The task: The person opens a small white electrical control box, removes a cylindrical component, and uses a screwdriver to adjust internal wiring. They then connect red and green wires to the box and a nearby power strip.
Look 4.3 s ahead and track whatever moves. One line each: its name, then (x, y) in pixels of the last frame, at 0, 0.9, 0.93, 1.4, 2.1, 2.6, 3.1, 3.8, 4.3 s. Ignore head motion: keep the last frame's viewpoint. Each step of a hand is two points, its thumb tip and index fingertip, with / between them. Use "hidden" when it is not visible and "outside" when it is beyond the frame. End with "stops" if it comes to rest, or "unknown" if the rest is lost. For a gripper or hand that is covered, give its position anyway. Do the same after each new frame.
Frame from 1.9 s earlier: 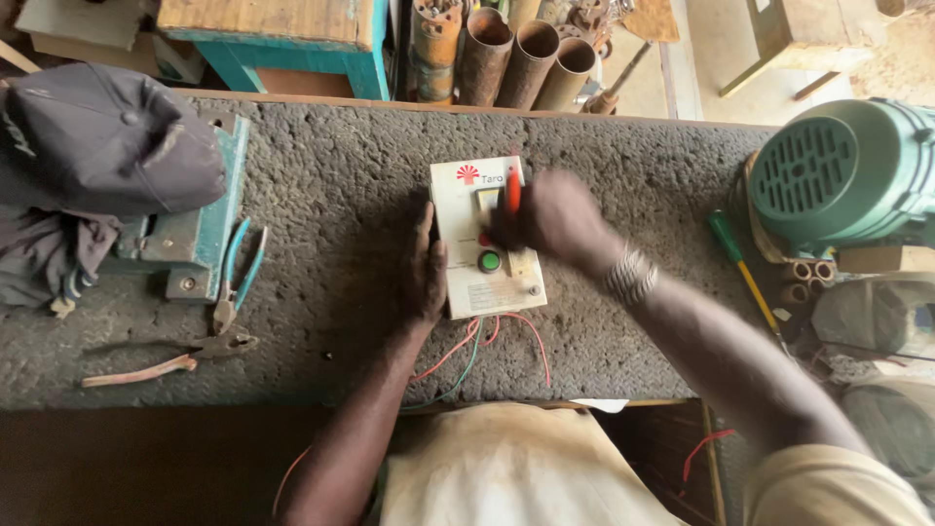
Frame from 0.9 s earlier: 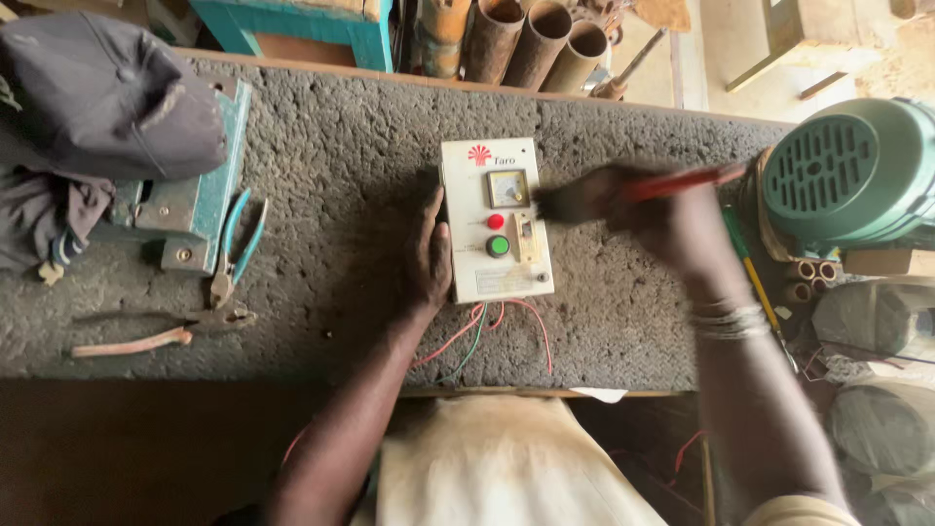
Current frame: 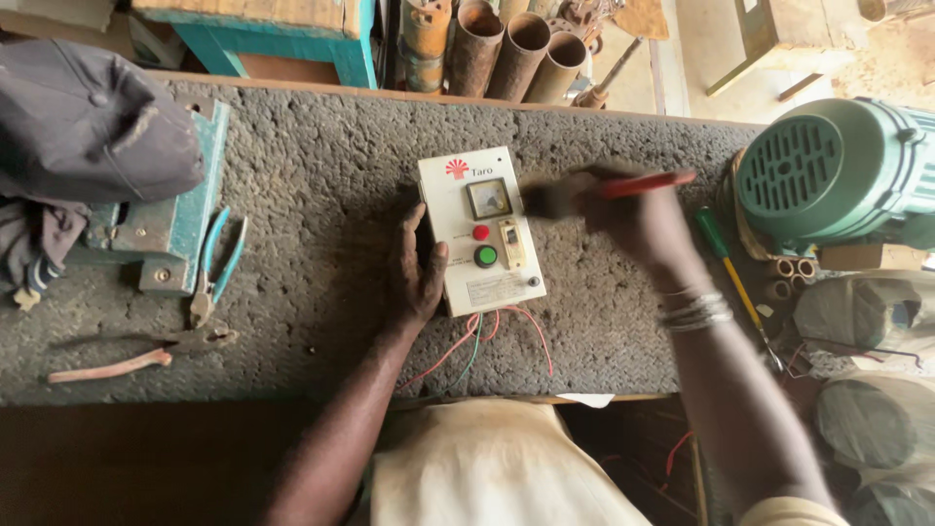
red-handled paintbrush: (602, 190) (533, 280) (539, 256) (495, 203) (497, 179) (463, 147) (570, 60) (565, 167) (664, 229)
left hand: (443, 246)/(423, 207) (426, 239)/(421, 206) (426, 240)/(421, 208) (432, 239)/(426, 208) (434, 241)/(421, 207) (435, 250)/(409, 204) (434, 255)/(409, 209) (436, 252)/(413, 207) (432, 244)/(415, 206)
right hand: (576, 204)/(571, 199) (515, 292)/(514, 285) (518, 274)/(513, 270) (478, 206)/(485, 208) (489, 192)/(503, 181) (445, 177)/(436, 174) (535, 92)/(534, 83) (540, 186)/(536, 180) (651, 232)/(659, 236)

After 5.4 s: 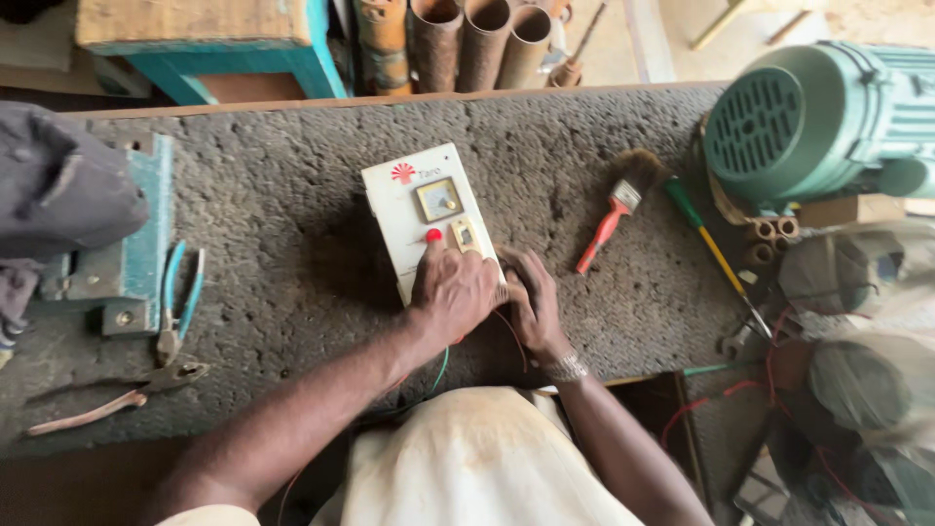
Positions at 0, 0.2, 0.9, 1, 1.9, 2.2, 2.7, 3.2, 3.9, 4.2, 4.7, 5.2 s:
white Taro electrical control box: (434, 229) (424, 227) (409, 234) (410, 235) (410, 230) (391, 238) (392, 241) (397, 243) (406, 233) stops
bunch of red and green wires: (443, 365) (443, 365) (489, 353) (492, 355) (410, 334) (376, 376) (373, 382) (395, 362) stops
left hand: (507, 286)/(482, 275) (486, 297)/(482, 274) (488, 309)/(449, 290) (478, 299)/(460, 277) (414, 333)/(401, 329) (406, 390)/(393, 374) (325, 461)/(323, 459) (344, 332)/(310, 286) (434, 306)/(356, 236) (428, 308)/(367, 235) stops
right hand: (510, 277)/(499, 246) (503, 305)/(492, 266) (481, 307)/(484, 278) (483, 307)/(485, 277) (402, 466)/(374, 455) (448, 374)/(411, 357) (415, 335)/(405, 274) (420, 335)/(415, 275) (462, 300)/(455, 284) (445, 296)/(455, 284) (453, 300)/(458, 285) (447, 296)/(439, 281)

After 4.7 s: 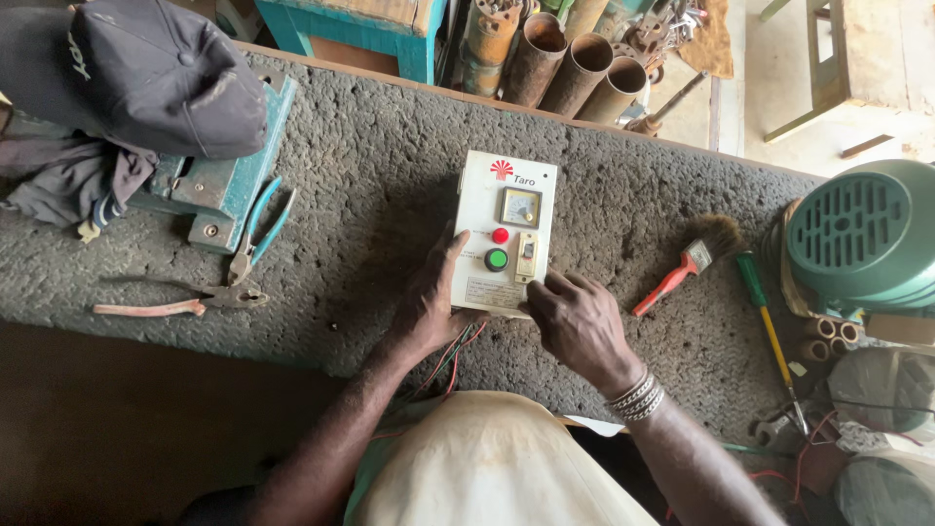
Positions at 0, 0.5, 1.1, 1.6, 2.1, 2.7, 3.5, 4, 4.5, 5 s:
white Taro electrical control box: (503, 234) (505, 233) (504, 231) (504, 235) (503, 231) (500, 236) (500, 223) (452, 221) (438, 225) (441, 228)
small black thumb screw: hidden hidden (534, 300) hidden hidden (653, 264) stops
left hand: (490, 316)/(463, 232) (494, 313)/(464, 232) (496, 311)/(464, 230) (494, 314)/(465, 231) (493, 313)/(462, 231) (491, 326)/(478, 217) (502, 294)/(468, 209) (386, 294)/(380, 252) (326, 282)/(371, 247) (302, 271)/(363, 250)
right hand: (524, 308)/(531, 295) (528, 301)/(524, 285) (524, 312)/(534, 286) (530, 303)/(526, 292) (581, 280)/(580, 274) (542, 258)/(562, 219) (539, 265)/(544, 227) (519, 273)/(538, 227) (512, 283)/(534, 227) (505, 290)/(516, 247)

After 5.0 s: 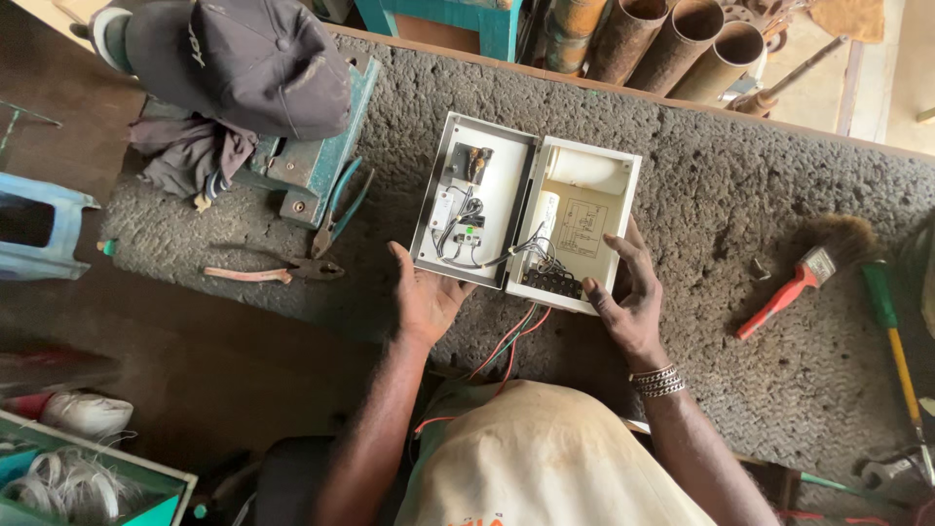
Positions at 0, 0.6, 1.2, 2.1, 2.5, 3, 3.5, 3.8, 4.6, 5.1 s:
white Taro electrical control box: (526, 212) (547, 227) (593, 269) (594, 262) (593, 259) (650, 272) (651, 280) (653, 281) (597, 264) (594, 264)
left hand: (391, 247)/(448, 229) (423, 277)/(466, 254) (492, 240)/(493, 228) (538, 260)/(493, 181) (549, 241)/(499, 174) (655, 314)/(623, 232) (691, 346)/(643, 235) (656, 394)/(626, 240) (493, 286)/(475, 233) (483, 274)/(487, 251)
right hand: (590, 282)/(606, 238) (623, 301)/(630, 265) (655, 348)/(676, 313) (653, 346)/(673, 313) (652, 343)/(673, 311) (655, 341)/(674, 307) (667, 345)/(680, 303) (659, 341)/(678, 302) stops

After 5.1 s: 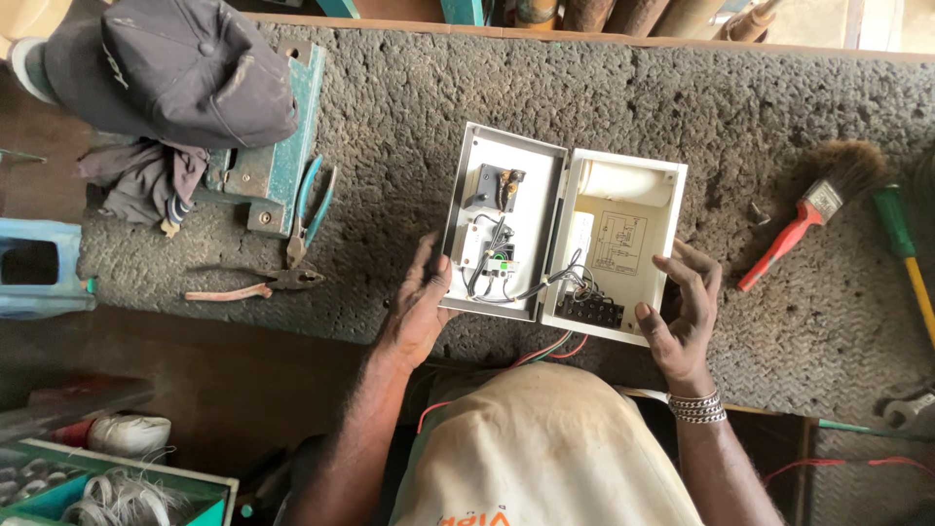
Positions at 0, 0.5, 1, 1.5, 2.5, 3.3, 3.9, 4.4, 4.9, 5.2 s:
left hand: (444, 261)/(450, 234) (441, 254)/(456, 260) (437, 256)/(446, 262) (445, 244)/(462, 238) (446, 253)/(469, 254) (458, 267)/(477, 254) (467, 262)/(487, 248) (473, 260)/(493, 243) (479, 255)/(498, 234) (479, 253)/(497, 236)
right hand: (635, 306)/(658, 260) (635, 307)/(657, 262) (639, 308)/(657, 263) (638, 307)/(657, 261) (639, 309)/(659, 263) (650, 302)/(665, 262) stops

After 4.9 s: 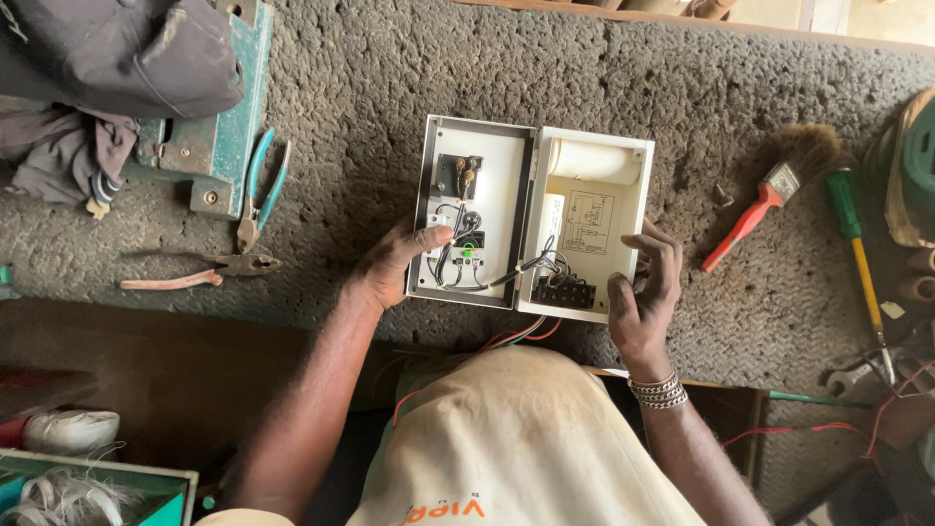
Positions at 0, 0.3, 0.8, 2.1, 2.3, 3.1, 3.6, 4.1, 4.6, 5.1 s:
right hand: (620, 276)/(628, 241) (622, 276)/(627, 241) (569, 280)/(574, 242) (559, 267)/(568, 258) (556, 268)/(567, 249) (567, 272)/(562, 251) (567, 242)/(570, 242) (569, 238)/(569, 240) (571, 257)/(569, 256) (552, 259)/(555, 255)

